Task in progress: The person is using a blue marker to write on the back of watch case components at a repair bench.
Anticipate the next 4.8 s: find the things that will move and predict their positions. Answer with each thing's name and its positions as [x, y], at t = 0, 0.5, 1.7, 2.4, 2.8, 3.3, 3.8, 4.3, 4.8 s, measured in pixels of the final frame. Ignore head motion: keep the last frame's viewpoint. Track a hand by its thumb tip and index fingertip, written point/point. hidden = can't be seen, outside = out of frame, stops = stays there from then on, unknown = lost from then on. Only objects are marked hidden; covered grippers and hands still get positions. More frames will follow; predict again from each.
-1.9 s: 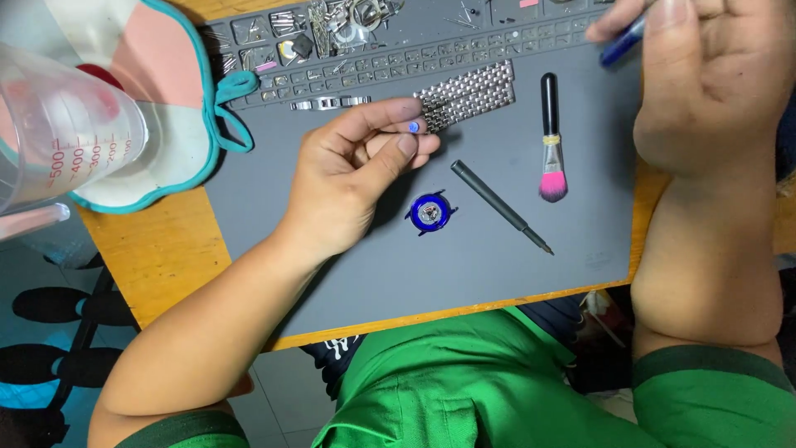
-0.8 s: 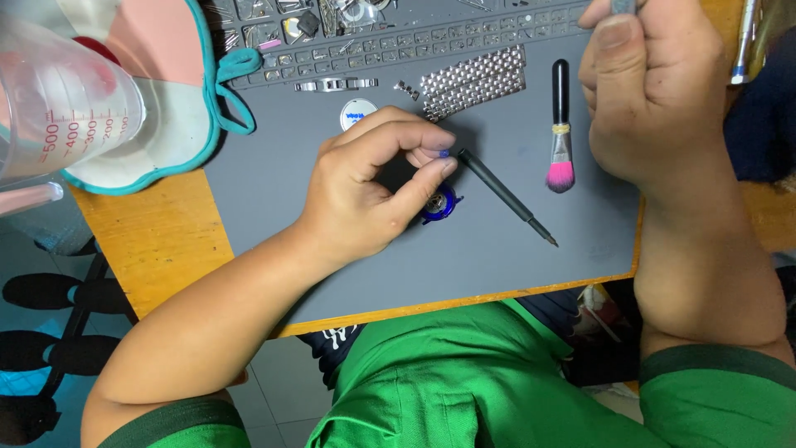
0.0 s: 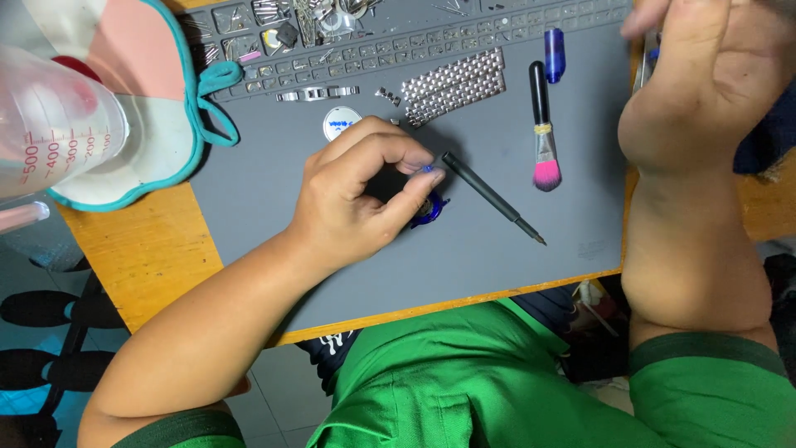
blue marker with silver-grey barrel: [613, 30] [649, 59] [517, 142] [559, 129] [600, 200] [558, 215] [565, 216] [566, 219] [565, 225]
tiny blue watch crown: [427, 168] [435, 178] [454, 188] [435, 180] [424, 172] stops
left hand: [437, 169]/[426, 161] [444, 176]/[422, 174] [458, 195]/[452, 181] [438, 188]/[433, 173] [426, 178]/[424, 160] [426, 181]/[429, 165] stops
right hand: outside/[645, 4] [539, 64]/[587, 43] [459, 194]/[475, 150] [510, 147]/[515, 108] [545, 207]/[524, 171] [511, 219]/[492, 184] [511, 218]/[496, 183] [512, 222]/[500, 186] [512, 227]/[497, 191]

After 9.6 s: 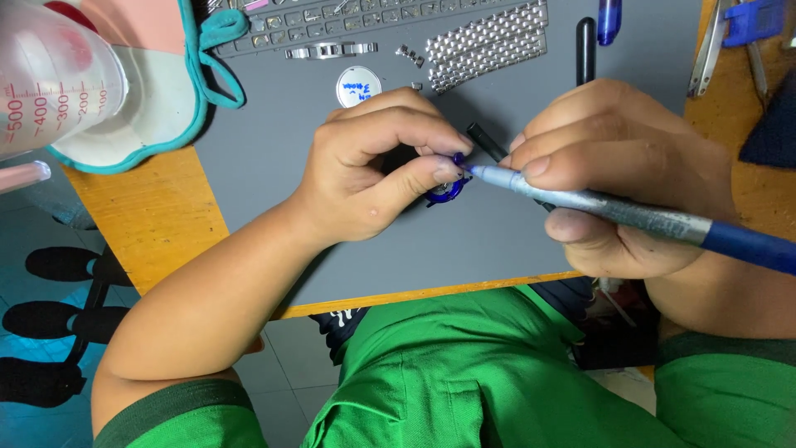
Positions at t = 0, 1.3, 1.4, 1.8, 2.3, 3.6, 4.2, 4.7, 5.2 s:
blue marker with silver-grey barrel: [637, 215] [630, 213] [626, 214] [617, 210] [614, 208] [623, 208] stops
right hand: [559, 212]/[538, 174] [556, 212]/[538, 162] [554, 211]/[536, 164] [542, 207]/[529, 168] [536, 204]/[526, 165] [545, 205]/[533, 162] [546, 205]/[531, 164] [542, 208]/[534, 163] [542, 212]/[533, 167]

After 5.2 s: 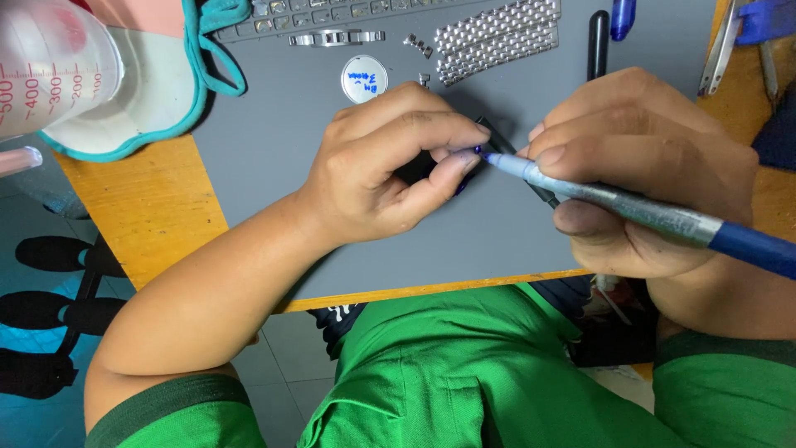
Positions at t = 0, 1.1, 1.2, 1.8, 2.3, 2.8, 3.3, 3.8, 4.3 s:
blue marker with silver-grey barrel: [644, 210] [580, 132] [583, 129] [584, 128] [600, 119] [623, 205] [617, 205] [622, 205] [627, 133]
tiny blue watch crown: [476, 149] [484, 169] [485, 168] [489, 163] [479, 160] [468, 134] [469, 138] [469, 139] [470, 144]
left hand: [474, 153]/[478, 134] [473, 173]/[487, 152] [471, 173]/[489, 150] [479, 165]/[487, 148] [472, 162]/[477, 147] [464, 136]/[464, 122] [463, 137]/[467, 124] [464, 138]/[467, 125] [465, 144]/[468, 131]
right hand: [563, 209]/[553, 162] [493, 169]/[540, 102] [494, 166]/[541, 103] [496, 167]/[550, 104] [544, 139]/[572, 90] [544, 191]/[535, 149] [534, 191]/[526, 155] [538, 192]/[531, 154] [574, 143]/[582, 98]

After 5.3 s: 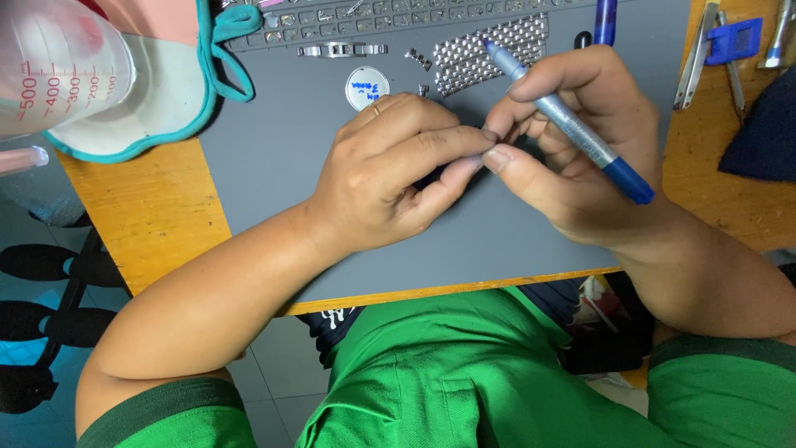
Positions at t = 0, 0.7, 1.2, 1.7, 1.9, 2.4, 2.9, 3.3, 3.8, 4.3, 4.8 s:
blue marker with silver-grey barrel: [568, 122] [650, 128] [610, 183] [618, 184] [621, 184] [617, 188] [608, 191] [608, 192] [612, 192] [568, 122] [637, 189]
tiny blue watch crown: [485, 153] [474, 133] [472, 131] [472, 134] [473, 135] [473, 137] [472, 138] [471, 138] [473, 136] [474, 140] [453, 118]
left hand: [475, 154]/[486, 138] [468, 136]/[472, 124] [467, 137]/[470, 119] [470, 139]/[470, 123] [471, 138]/[470, 124] [466, 138]/[471, 126] [462, 135]/[471, 125] [461, 134]/[471, 124] [461, 134]/[471, 125] [473, 144]/[474, 125] [443, 132]/[464, 117]
right hand: [490, 149]/[525, 91] [565, 124]/[567, 82] [529, 172]/[523, 138] [533, 179]/[526, 145] [535, 178]/[526, 146] [532, 177]/[524, 146] [525, 181]/[518, 149] [524, 181]/[517, 150] [525, 182]/[521, 149] [523, 132]/[544, 93] [596, 185]/[571, 139]

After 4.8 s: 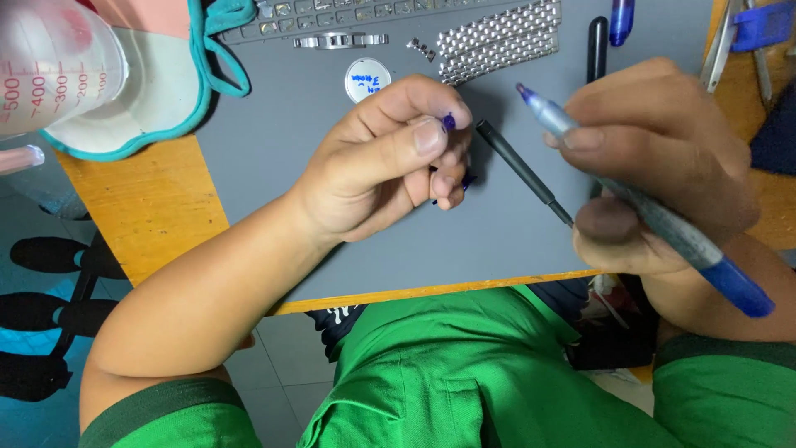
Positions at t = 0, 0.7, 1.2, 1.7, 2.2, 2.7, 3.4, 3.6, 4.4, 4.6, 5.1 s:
blue marker with silver-grey barrel: [644, 203] [555, 225] [554, 224] [556, 226] [556, 226] [556, 228] [555, 227] [555, 226] [556, 194] [550, 189] [555, 176]
tiny blue watch crown: [448, 122] [450, 124] [455, 125] [454, 122] [454, 120] [456, 121] [455, 119] [456, 117] [492, 183] [492, 184] [493, 172]
left hand: [437, 137]/[459, 121] [435, 139]/[464, 126] [438, 138]/[468, 126] [437, 132]/[470, 126] [436, 129]/[471, 124] [438, 135]/[472, 124] [442, 139]/[465, 119] [439, 131]/[470, 119] [483, 194]/[488, 179] [480, 191]/[490, 176] [482, 175]/[495, 167]
right hand: [600, 199]/[575, 146] [519, 219]/[512, 181] [519, 216]/[511, 176] [520, 217]/[512, 178] [519, 216]/[509, 175] [519, 216]/[506, 177] [516, 218]/[509, 177] [519, 219]/[509, 177] [515, 177]/[521, 189] [499, 178]/[516, 190] [496, 166]/[518, 179]

